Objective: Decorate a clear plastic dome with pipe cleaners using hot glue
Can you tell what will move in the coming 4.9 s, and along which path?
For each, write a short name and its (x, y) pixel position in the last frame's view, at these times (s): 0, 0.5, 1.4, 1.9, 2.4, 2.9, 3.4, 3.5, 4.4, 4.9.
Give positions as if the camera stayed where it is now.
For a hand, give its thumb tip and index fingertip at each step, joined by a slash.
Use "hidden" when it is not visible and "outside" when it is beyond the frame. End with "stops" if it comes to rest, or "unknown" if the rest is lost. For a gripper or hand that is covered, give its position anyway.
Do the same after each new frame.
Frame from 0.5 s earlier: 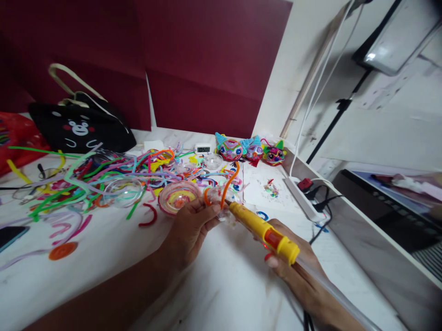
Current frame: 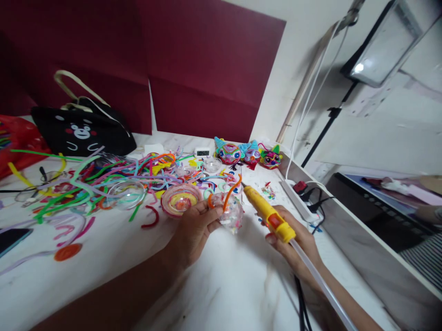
yellow hot glue gun: (269, 215) (260, 213) (256, 229) stops
clear plastic dome with orange pipe cleaner: (225, 209) (217, 198) (221, 200) (223, 200) (223, 201) (223, 202) (220, 201) (220, 201) (222, 204) (222, 204)
left hand: (227, 209)/(223, 204) (216, 199)/(213, 192) (232, 213)/(223, 200) (233, 213)/(225, 202) (234, 214)/(226, 202) (226, 207)/(225, 205) (232, 215)/(222, 205) (232, 215)/(222, 205) (234, 220)/(222, 211) (237, 221)/(223, 211)
right hand: (267, 235)/(264, 220) (267, 225)/(263, 213) (224, 202)/(238, 204) (226, 206)/(237, 207) (227, 205)/(236, 208) (228, 205)/(236, 208) (226, 207)/(232, 209) (226, 207)/(232, 209) (228, 208)/(235, 210) (227, 212)/(235, 209)

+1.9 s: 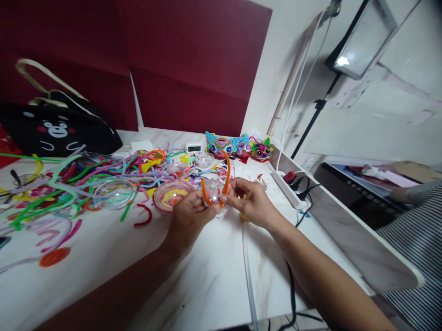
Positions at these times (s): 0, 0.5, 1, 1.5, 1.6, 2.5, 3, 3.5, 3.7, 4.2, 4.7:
clear plastic dome with orange pipe cleaner: (215, 193) (215, 194) (215, 195) (212, 194) (212, 194) (215, 197) (215, 197) (218, 199) stops
left hand: (226, 205)/(218, 195) (227, 205)/(219, 195) (218, 200)/(218, 198) (225, 207)/(215, 199) (225, 207)/(215, 199) (227, 211)/(215, 204) (230, 212)/(216, 203) (229, 213)/(219, 206) (228, 214)/(219, 206) (230, 217)/(223, 210) (230, 218)/(222, 212)
right hand: (219, 198)/(229, 199) (220, 198)/(229, 200) (221, 197)/(229, 200) (219, 199)/(225, 201) (219, 199)/(224, 201) (221, 201)/(228, 202) (219, 204)/(228, 201) (221, 206)/(229, 199) (222, 204)/(228, 200) (226, 205)/(229, 200) (229, 206)/(230, 201)

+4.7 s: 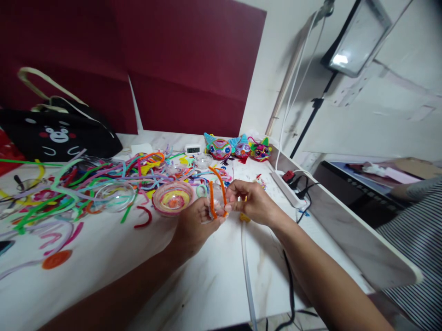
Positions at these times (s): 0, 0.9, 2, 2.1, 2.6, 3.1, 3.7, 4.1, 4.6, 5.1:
clear plastic dome with orange pipe cleaner: (218, 201) (217, 201) (214, 201) (213, 201) (213, 199) (212, 197) stops
left hand: (228, 218)/(220, 212) (213, 199)/(216, 208) (214, 198)/(210, 205) (214, 198)/(209, 206) (215, 199)/(213, 194) (215, 200)/(212, 194) (211, 196)/(209, 195) (211, 196)/(205, 193) (211, 197)/(209, 194) (207, 195)/(205, 195)
right hand: (227, 207)/(228, 201) (219, 209)/(227, 200) (218, 210)/(223, 201) (218, 211)/(223, 202) (218, 205)/(223, 201) (219, 200)/(223, 200) stops

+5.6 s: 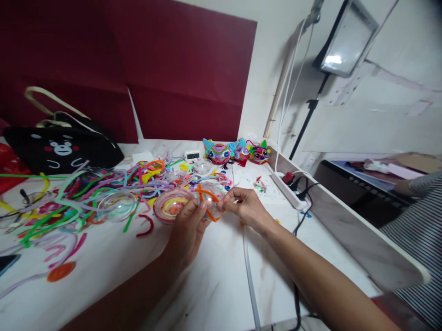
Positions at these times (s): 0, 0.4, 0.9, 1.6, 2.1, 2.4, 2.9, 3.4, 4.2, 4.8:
left hand: (211, 202)/(211, 203) (210, 203)/(207, 200) (206, 199)/(207, 200) (210, 202)/(208, 204) (213, 202)/(211, 201) (212, 203)/(210, 202) (212, 204)/(204, 196) (213, 205)/(201, 187) (214, 207)/(204, 188) (216, 208)/(206, 191)

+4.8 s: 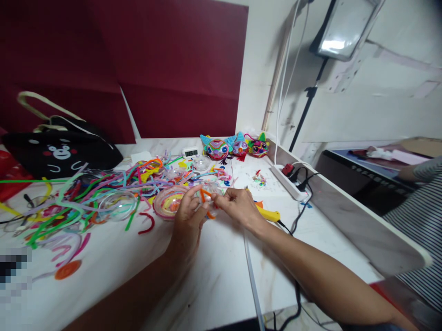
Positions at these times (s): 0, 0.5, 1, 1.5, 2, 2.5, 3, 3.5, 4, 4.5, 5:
clear plastic dome with orange pipe cleaner: (209, 197) (208, 206) (196, 188) (201, 185) (205, 183) (205, 182) (200, 183) (204, 184) (205, 187) (207, 191) (208, 192)
left hand: (213, 203)/(203, 186) (207, 198)/(197, 195) unknown
right hand: (214, 195)/(225, 208) (209, 200)/(224, 210) (220, 183)/(222, 188) (217, 192)/(219, 185) (221, 188)/(223, 184) (223, 186)/(222, 181) (222, 187)/(219, 178) (223, 178)/(221, 184) (214, 198)/(212, 190) (215, 198)/(210, 200) (214, 198)/(210, 199)

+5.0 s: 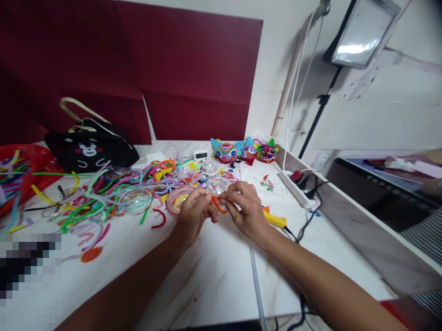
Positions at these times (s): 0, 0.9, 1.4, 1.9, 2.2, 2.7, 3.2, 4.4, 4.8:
clear plastic dome with orange pipe cleaner: (218, 193) (220, 196) (219, 197) (217, 199) (216, 200) (217, 200) (218, 194) (212, 187) (200, 178)
left hand: (215, 196)/(211, 199) (217, 199)/(213, 199) (217, 200)/(214, 200) (218, 201)/(212, 203) (218, 202)/(213, 204) (216, 204)/(213, 204) (202, 193)/(197, 195) (194, 188)/(192, 189) (180, 182)/(175, 185)
right hand: (224, 198)/(219, 199) (223, 199)/(218, 200) (223, 200)/(218, 201) (221, 203)/(220, 203) (223, 204)/(221, 203) (223, 202)/(222, 205) (232, 192)/(230, 193) (237, 184)/(234, 183) (250, 198)/(245, 195)

